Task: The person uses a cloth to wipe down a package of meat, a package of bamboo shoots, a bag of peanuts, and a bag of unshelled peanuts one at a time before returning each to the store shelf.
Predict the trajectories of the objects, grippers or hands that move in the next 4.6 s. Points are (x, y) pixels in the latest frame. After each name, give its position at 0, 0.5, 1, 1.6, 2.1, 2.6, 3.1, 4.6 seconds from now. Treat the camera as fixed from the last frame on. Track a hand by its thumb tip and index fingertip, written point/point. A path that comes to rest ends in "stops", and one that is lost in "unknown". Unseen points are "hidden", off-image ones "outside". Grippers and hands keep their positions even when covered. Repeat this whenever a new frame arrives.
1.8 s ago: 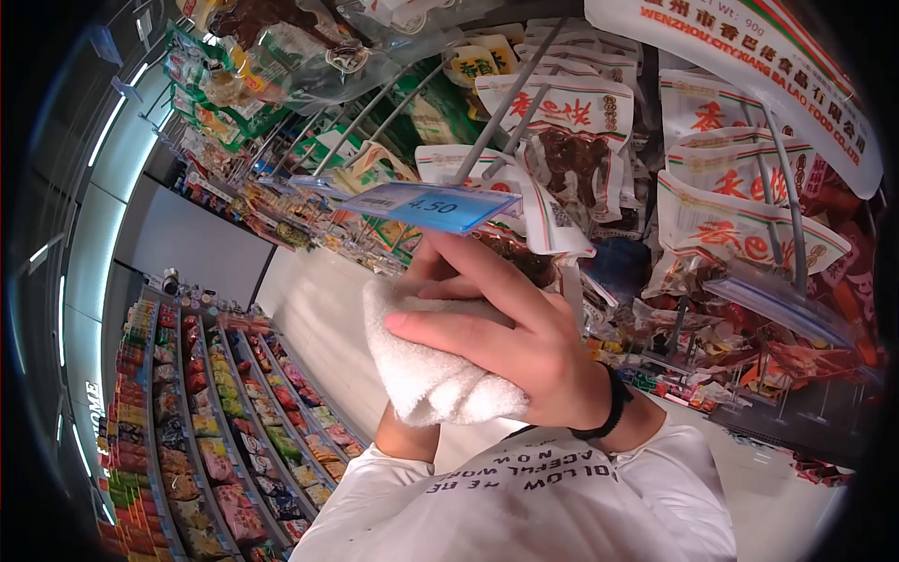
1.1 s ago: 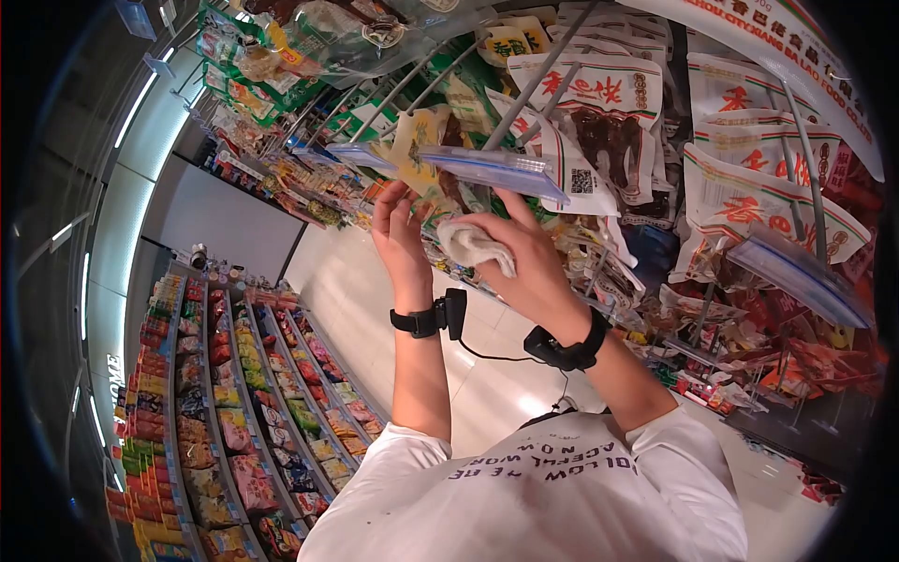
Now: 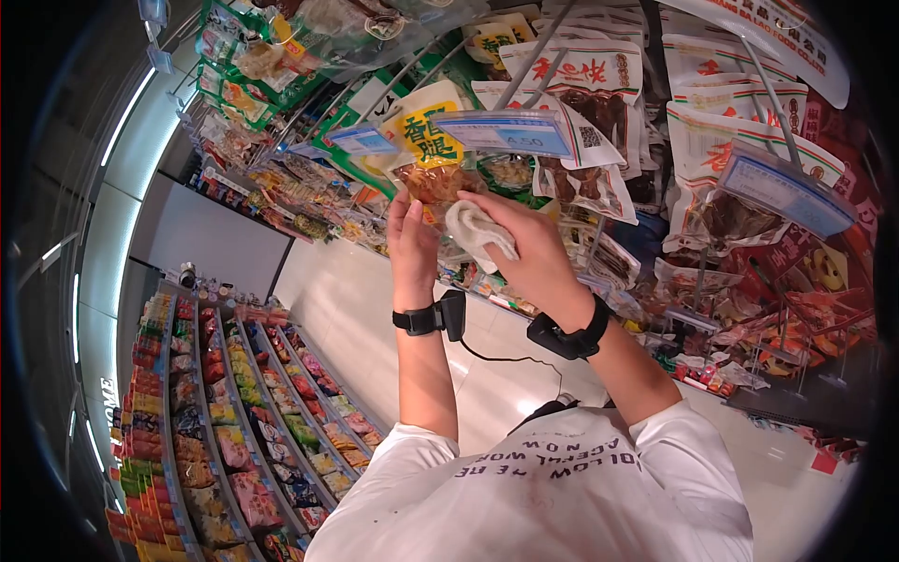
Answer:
white cloth: (478, 233) (481, 290) (424, 296) (350, 312) (349, 326) (339, 323) (355, 309) (377, 327)
yellow-label chicken leg package: (433, 152) (401, 248) (354, 306) (326, 319) (314, 317) (340, 325) (320, 336) (306, 329)
left hand: (416, 202)/(414, 181) (410, 262)/(422, 240) (361, 290)/(390, 283) (342, 301)/(362, 286) (331, 301)/(355, 285) (352, 312)/(381, 300) (335, 313)/(354, 298) (318, 311)/(333, 292)
right hand: (482, 241)/(468, 194) (493, 286)/(482, 252) (428, 302)/(426, 275) (363, 321)/(336, 303) (357, 339)/(338, 323) (348, 335)/(328, 317) (368, 322)/(344, 304) (389, 337)/(367, 319)

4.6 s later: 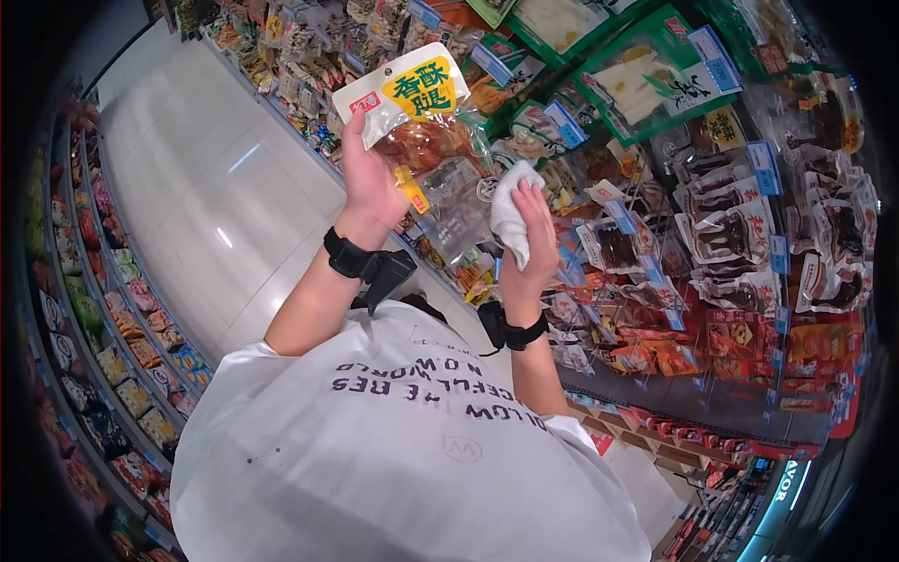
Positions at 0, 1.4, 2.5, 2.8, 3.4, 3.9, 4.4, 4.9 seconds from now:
white cloth: (514, 211) (542, 185) (643, 257) (650, 258) (707, 239) (753, 238) (750, 219) (742, 223)
yellow-label chicken leg package: (419, 140) (493, 200) (624, 195) (644, 208) (651, 173) (660, 153) (711, 160) (712, 170)
blue 8.00 price tag: (764, 169) (764, 169) (764, 169) (764, 169) (764, 169) (783, 180) (776, 169) (768, 169)
left hand: (360, 106)/(408, 95) (475, 158)/(507, 162) (623, 258)/(649, 201) (674, 244)/(670, 182) (684, 141)/(673, 149) (680, 120)/(673, 141) (743, 148)/(719, 139) (740, 159)/(722, 143)
right hand: (511, 231)/(516, 193) (529, 206)/(541, 165) (622, 229)/(636, 208) (633, 239)/(660, 217) (704, 230)/(712, 212) (745, 233)/(765, 221) (743, 216)/(764, 201) (731, 219)/(757, 206)

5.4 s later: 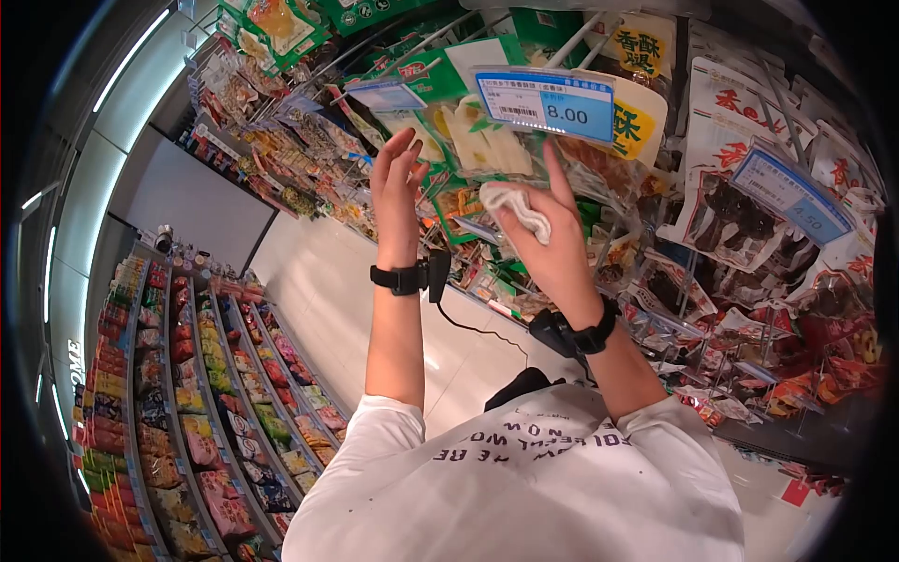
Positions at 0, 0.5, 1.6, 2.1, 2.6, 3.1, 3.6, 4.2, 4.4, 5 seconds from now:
white cloth: (515, 211) (508, 218) (487, 297) (481, 305) (464, 311) (463, 315) (485, 319) (490, 259) (425, 304) (412, 318)
green package of long bamboo shoot tips: (475, 124) (470, 117) (396, 266) (386, 274) (365, 288) (367, 294) (387, 308) (418, 300) (448, 294) (446, 304)
left hand: (404, 151)/(406, 133) (483, 164)/(485, 157) (410, 297)/(421, 288) (403, 305)/(419, 292) (393, 315)/(407, 306) (398, 321)/(410, 311) (373, 312)/(392, 288) (376, 298)/(404, 278) (392, 301)/(417, 280) (371, 320)/(403, 294)
right hand: (496, 222)/(493, 195) (498, 210)/(498, 196) (473, 281)/(479, 268) (472, 291)/(469, 274) (450, 298)/(448, 285) (450, 303)/(449, 289) (472, 307)/(477, 297) (488, 248)/(486, 233) (420, 330)/(403, 298) (414, 343)/(388, 310)

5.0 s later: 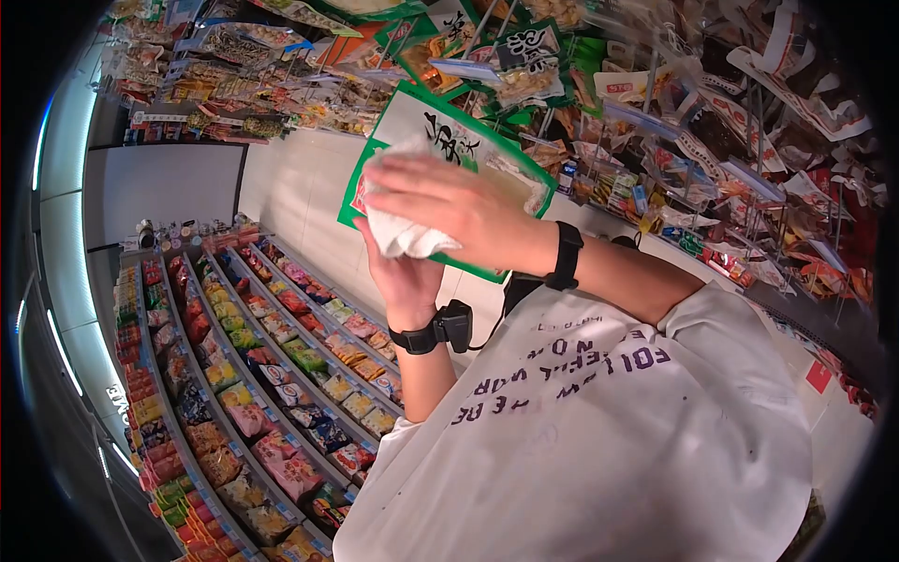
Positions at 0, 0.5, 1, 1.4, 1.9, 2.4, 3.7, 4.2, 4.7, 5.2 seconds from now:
white cloth: (405, 208) (388, 243) (402, 234) (446, 171) (475, 132) (410, 217) (430, 180) (443, 126) (466, 159) (376, 122)
green package of long bamboo shoot tips: (449, 176) (425, 191) (394, 204) (373, 224) (414, 216) (391, 189) (414, 116) (395, 146) (378, 179) (359, 141)
left hand: (353, 226)/(387, 178) (317, 251)/(351, 204) (334, 244)/(354, 196) (300, 274)/(308, 230) (365, 259)/(384, 215) (384, 238)/(393, 199) (391, 201)/(434, 145) (426, 192)/(432, 153) (382, 215)/(391, 185) (358, 178)/(369, 145)
right hand: (418, 241)/(367, 208) (411, 268)/(363, 248) (413, 238)/(377, 194) (443, 189)/(417, 151) (456, 149)/(452, 134) (429, 239)/(389, 225) (452, 212)/(399, 184) (456, 155)/(399, 103) (484, 176)/(428, 137) (401, 144)/(346, 114)

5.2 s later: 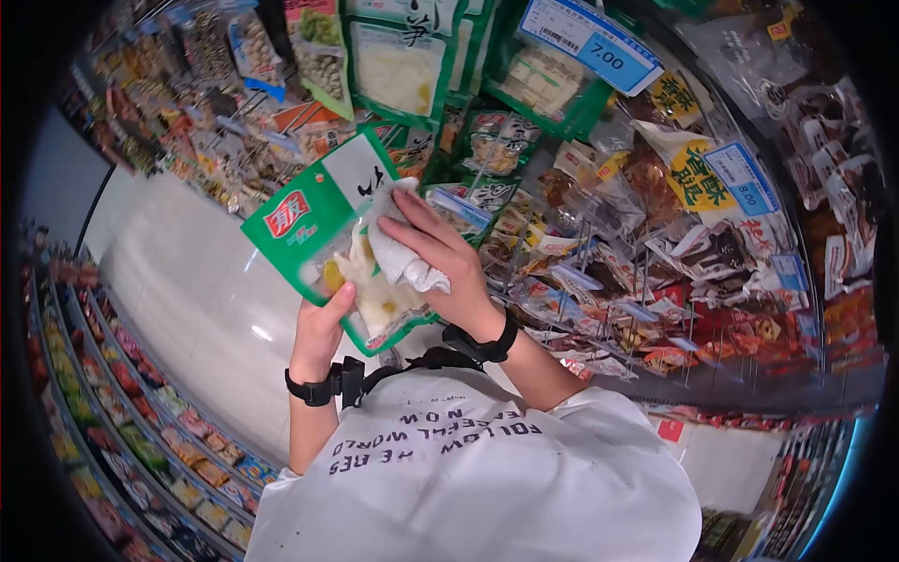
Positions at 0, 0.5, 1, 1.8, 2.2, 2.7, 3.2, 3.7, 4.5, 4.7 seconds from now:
white cloth: (403, 236) (458, 235) (462, 266) (338, 270) (477, 254) (448, 237) (365, 274) (333, 319) (312, 275) (315, 274)
green package of long bamboo shoot tips: (348, 242) (402, 219) (367, 206) (314, 207) (433, 188) (362, 247) (353, 293) (298, 228) (316, 218) (310, 219)
left hand: (347, 284)/(347, 247) (384, 244)/(401, 217) (332, 219)/(354, 186) (285, 296)/(321, 233) (302, 250)/(315, 220) (321, 265)/(340, 256) (293, 263)/(327, 246) (234, 251)/(271, 226) (281, 258)/(316, 237) (267, 278)/(325, 243)
right hand: (409, 264)/(385, 217) (453, 259)/(446, 210) (450, 283)/(449, 243) (324, 305)/(332, 219) (414, 255)/(443, 228) (423, 244)/(442, 214) (360, 277)/(343, 228) (350, 343)/(315, 323) (320, 299)/(295, 259) (311, 311)/(290, 248)

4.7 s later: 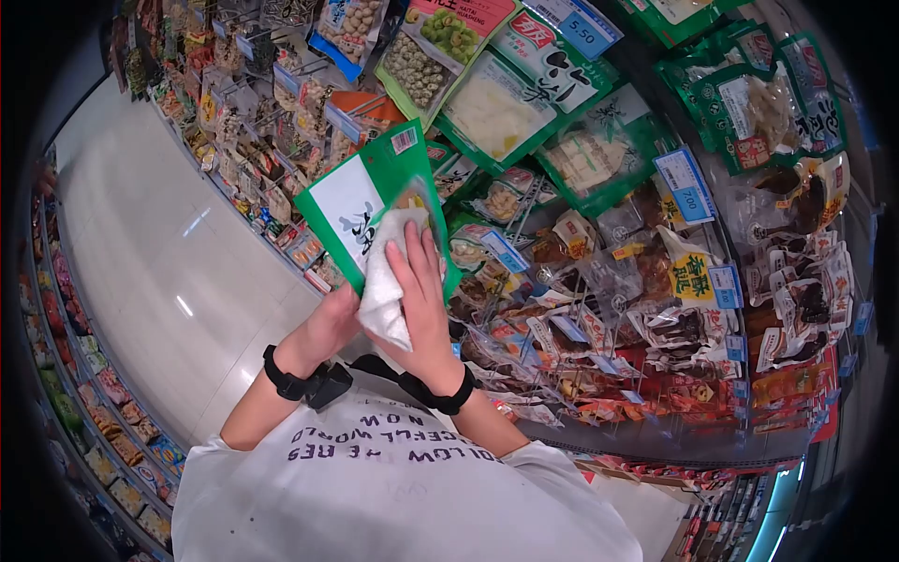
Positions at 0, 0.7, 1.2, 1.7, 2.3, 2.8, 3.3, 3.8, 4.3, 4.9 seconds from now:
white cloth: (392, 278) (546, 309) (608, 262) (670, 262) (682, 272) (674, 275) (516, 190) (521, 189) (539, 270) (460, 222)
green package of long bamboo shoot tips: (379, 218) (482, 248) (481, 202) (537, 201) (583, 211) (587, 206) (614, 175) stops
green package of sliced bamboo shoots: (517, 96) (517, 96) (517, 96) (517, 96) (517, 96) (517, 96) (517, 96) (517, 96) (487, 159) (401, 244)
blue 7.00 price tag: (685, 185) (685, 185) (685, 185) (685, 185) (711, 173) (700, 190) (686, 186) stops
left hand: (337, 267)/(387, 247) (429, 259)/(425, 199) (442, 199)/(440, 166) (495, 198)/(494, 167) (547, 195)/(550, 162) (541, 195)/(541, 167) (467, 117)/(466, 80) (449, 123)/(445, 98) (435, 200)/(449, 179) (387, 247)/(397, 230)
right hand: (363, 313)/(382, 245) (496, 291)/(500, 266) (604, 266)/(617, 245) (658, 249)/(673, 237) (680, 254)/(682, 246) (667, 255)/(677, 245) (511, 187)/(543, 164) (524, 189)/(525, 171) (534, 267)/(539, 244) (448, 242)/(464, 196)

